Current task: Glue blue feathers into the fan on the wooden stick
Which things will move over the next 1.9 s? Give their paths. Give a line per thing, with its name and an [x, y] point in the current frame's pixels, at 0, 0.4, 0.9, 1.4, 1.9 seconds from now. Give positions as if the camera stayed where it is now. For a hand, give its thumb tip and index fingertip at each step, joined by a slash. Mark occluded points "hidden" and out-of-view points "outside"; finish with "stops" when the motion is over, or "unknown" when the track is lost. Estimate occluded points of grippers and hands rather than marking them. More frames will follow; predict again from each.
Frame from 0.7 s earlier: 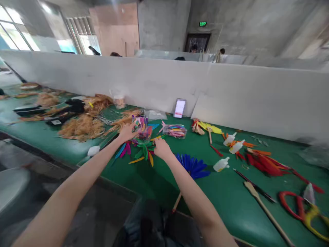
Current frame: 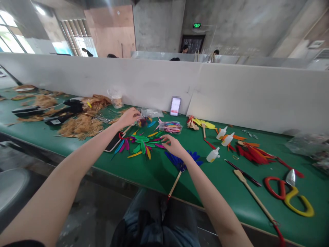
large clear bag of multicolored feathers: [142, 121] [161, 125] [167, 131] [157, 129] [179, 129]
small clear bag of pink and mixed feathers: hidden hidden [159, 144] [145, 134] [138, 116]
left hand: [140, 116]/[141, 117] [158, 102]/[158, 104] [157, 131]/[149, 117] [140, 129]/[144, 126] [131, 117]/[134, 114]
right hand: [163, 145]/[160, 139] [171, 144]/[166, 141] [172, 132]/[168, 131] [170, 135]/[167, 136] [188, 142]/[187, 140]

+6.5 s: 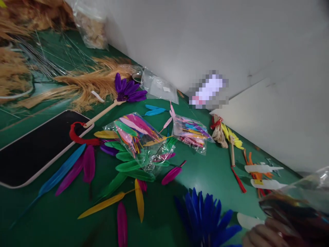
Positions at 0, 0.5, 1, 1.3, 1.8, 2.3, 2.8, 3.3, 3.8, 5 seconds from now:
large clear bag of multicolored feathers: hidden hidden hidden hidden hidden hidden outside outside outside [180, 165]

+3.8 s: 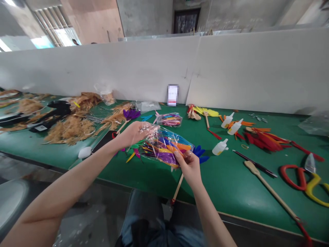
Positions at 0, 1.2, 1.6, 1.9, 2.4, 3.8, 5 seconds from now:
large clear bag of multicolored feathers: [164, 146] [150, 126] [143, 129] stops
single blue feather: hidden [145, 106] [162, 127] [207, 140] [211, 166] [204, 162] [203, 161]
left hand: [156, 129]/[156, 134] [110, 95]/[116, 110] [138, 116]/[137, 125] [189, 143]/[182, 154] [179, 158]/[177, 164] [184, 182]/[188, 163] [183, 181]/[188, 164]
right hand: [176, 151]/[184, 163] [158, 123]/[156, 128] [158, 141]/[155, 129] [203, 132]/[196, 139] [211, 161]/[209, 165] [200, 159]/[204, 147] [204, 156]/[207, 148]

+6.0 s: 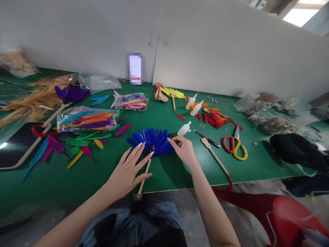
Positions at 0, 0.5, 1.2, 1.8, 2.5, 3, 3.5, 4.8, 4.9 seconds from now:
left hand: [149, 174]/[153, 155] [148, 172]/[152, 152] [154, 197]/[161, 172] [154, 195]/[161, 172] [154, 192]/[162, 173] [154, 198]/[160, 175] [151, 185]/[148, 158] unknown
right hand: [170, 139]/[170, 143] [170, 138]/[169, 143] [170, 139]/[170, 145] [170, 139]/[170, 145] [174, 138]/[171, 140] [168, 139]/[167, 138] stops

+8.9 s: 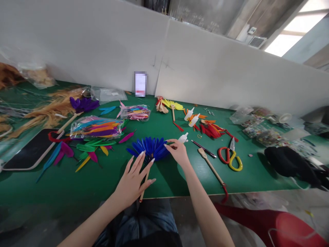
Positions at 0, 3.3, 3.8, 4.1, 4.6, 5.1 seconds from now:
left hand: [153, 179]/[154, 160] [159, 220]/[160, 233] [158, 217]/[158, 231] [157, 217]/[158, 229] [157, 217]/[158, 227] [161, 214]/[160, 225]

